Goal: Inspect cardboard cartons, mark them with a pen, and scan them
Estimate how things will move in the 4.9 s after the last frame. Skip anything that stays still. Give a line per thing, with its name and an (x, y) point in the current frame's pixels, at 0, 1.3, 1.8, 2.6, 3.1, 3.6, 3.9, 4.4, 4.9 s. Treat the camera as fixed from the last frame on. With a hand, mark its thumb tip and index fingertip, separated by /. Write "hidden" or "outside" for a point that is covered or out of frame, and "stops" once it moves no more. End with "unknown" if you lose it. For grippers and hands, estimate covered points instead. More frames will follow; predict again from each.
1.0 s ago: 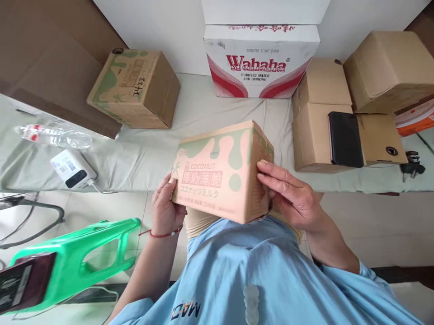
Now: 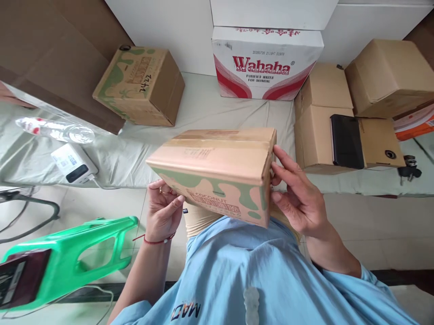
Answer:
coconut-print cardboard carton: (216, 172) (233, 152) (234, 157) (233, 165) (232, 166) (231, 170) stops
black and gray pen: hidden hidden (327, 136) (371, 138) (321, 130) (307, 97) (307, 99) (320, 107) (334, 115)
left hand: (184, 197)/(165, 183) (230, 206)/(230, 176) (256, 199)/(275, 170) (244, 203)/(271, 180) (249, 207)/(270, 179) (249, 209)/(269, 184) stops

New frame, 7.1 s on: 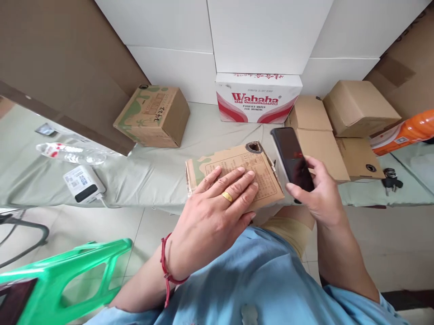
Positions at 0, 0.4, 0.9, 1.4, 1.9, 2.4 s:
coconut-print cardboard carton: (234, 179) (226, 179) (220, 176) (223, 175) (227, 179) (230, 185)
black smartphone: hidden (277, 167) (261, 174) (278, 173) (283, 175) (286, 202)
left hand: (252, 209)/(257, 188) (254, 212)/(260, 190) (253, 217)/(256, 199) (254, 216)/(260, 192) (246, 210)/(256, 184) (245, 208)/(258, 184)

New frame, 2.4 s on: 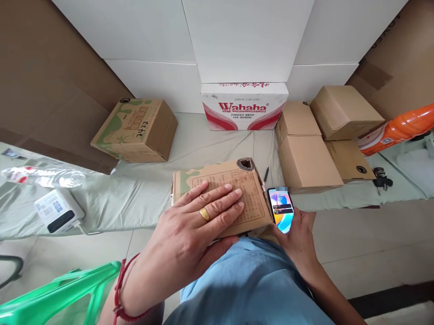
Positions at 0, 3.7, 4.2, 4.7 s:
coconut-print cardboard carton: (222, 199) (306, 113) stops
coconut-print cardboard carton numbered 2422: (136, 130) hidden (157, 155) (159, 156)
black smartphone: (282, 209) (266, 185) stops
right hand: (276, 220)/(290, 206) (324, 195)/(325, 192) (324, 191)/(327, 187) (280, 200)/(276, 193)

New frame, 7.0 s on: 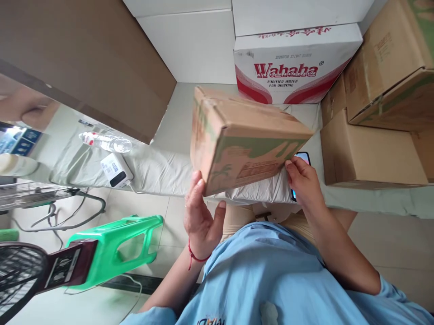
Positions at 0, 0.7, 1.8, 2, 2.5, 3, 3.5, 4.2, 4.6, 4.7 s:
coconut-print cardboard carton numbered 2422: (244, 140) (221, 155) (214, 158) (213, 158) (212, 159) (232, 177) (253, 171) (231, 178) (230, 166) (224, 165)
left hand: (223, 202)/(202, 184) (210, 194)/(193, 186) (172, 195)/(170, 190) (171, 192)/(168, 187) (162, 203)/(161, 196) (169, 208)/(164, 190) (215, 226)/(197, 193) (131, 192)/(164, 181) (174, 178)/(189, 179) (182, 184)/(189, 179)

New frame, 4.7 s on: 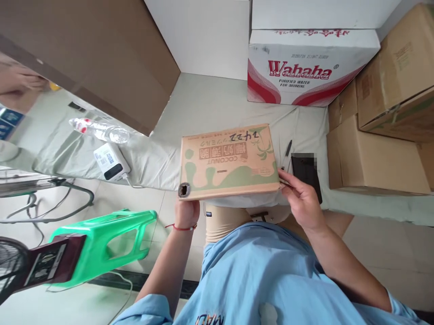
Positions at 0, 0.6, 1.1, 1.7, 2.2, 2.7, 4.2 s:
coconut-print cardboard carton numbered 2422: (231, 164) (220, 161) (203, 170) (222, 168) (232, 176) (221, 171) (247, 157)
left hand: (187, 181)/(192, 176) (176, 190)/(182, 186) (144, 207)/(160, 192) (189, 222)/(167, 181) (171, 183)/(171, 153) (174, 156)/(196, 147) (245, 206)/(259, 197)
right hand: (278, 185)/(272, 170) (266, 207)/(272, 180) (266, 197)/(268, 166) (287, 207)/(274, 183) (286, 209)/(274, 219) (254, 218)/(249, 229) (286, 150)/(282, 148)

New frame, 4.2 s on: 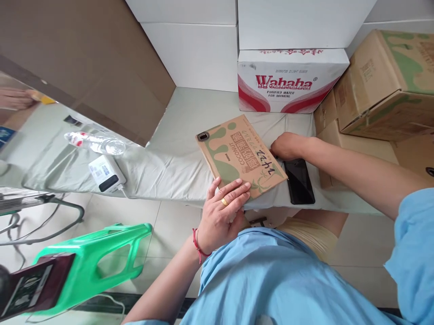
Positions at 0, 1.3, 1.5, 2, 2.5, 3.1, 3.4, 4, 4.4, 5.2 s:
coconut-print cardboard carton numbered 2422: (241, 161) (237, 157) (236, 158) (235, 157) (234, 158) (235, 158) (235, 158) (235, 159) (243, 161) (245, 177)
black and gray pen: hidden (211, 118) (209, 120) (219, 111) (211, 122) (217, 115) (219, 114) (215, 119) (284, 88) hidden
left hand: (241, 207)/(253, 198) (254, 185)/(256, 163) (253, 184)/(254, 164) (254, 183)/(253, 166) (254, 183)/(253, 165) (253, 184)/(253, 168) (253, 185)/(254, 168) (253, 184)/(253, 167) (261, 201)/(255, 167) (224, 214)/(231, 194)
right hand: (278, 153)/(274, 152) (197, 127)/(200, 134) (198, 130)/(200, 137) (209, 124)/(209, 128) (200, 130)/(199, 133) (207, 125)/(207, 129) (210, 125)/(209, 128) (201, 130)/(203, 135) (232, 129)/(235, 121) (291, 185)/(308, 172)

